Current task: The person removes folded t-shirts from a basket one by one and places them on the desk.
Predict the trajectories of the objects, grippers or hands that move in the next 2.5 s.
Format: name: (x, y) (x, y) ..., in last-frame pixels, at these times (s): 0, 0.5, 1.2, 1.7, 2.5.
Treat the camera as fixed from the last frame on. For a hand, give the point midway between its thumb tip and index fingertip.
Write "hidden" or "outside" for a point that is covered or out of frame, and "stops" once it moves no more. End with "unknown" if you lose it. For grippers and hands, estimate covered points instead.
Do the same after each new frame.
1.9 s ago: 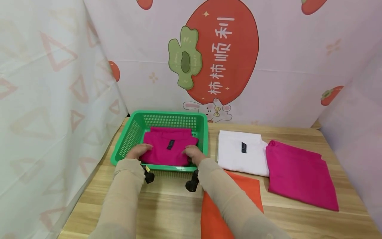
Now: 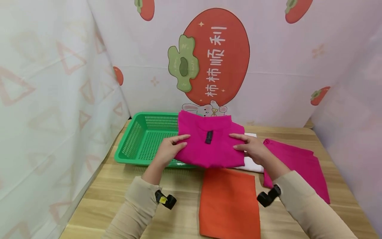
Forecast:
folded magenta t-shirt with black label: (208, 141) (243, 168) (279, 198) (301, 214) (309, 226)
left hand: (189, 140) (221, 168) (256, 195) (276, 215) (283, 229)
right hand: (232, 141) (269, 171) (310, 210) unknown

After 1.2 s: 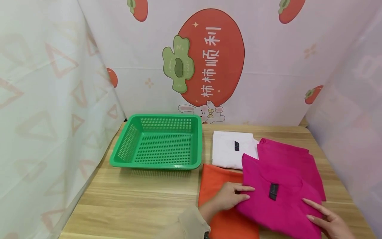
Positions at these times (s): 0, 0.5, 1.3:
folded magenta t-shirt with black label: (276, 197) (298, 213) (306, 225)
left hand: (254, 195) (274, 214) (281, 228)

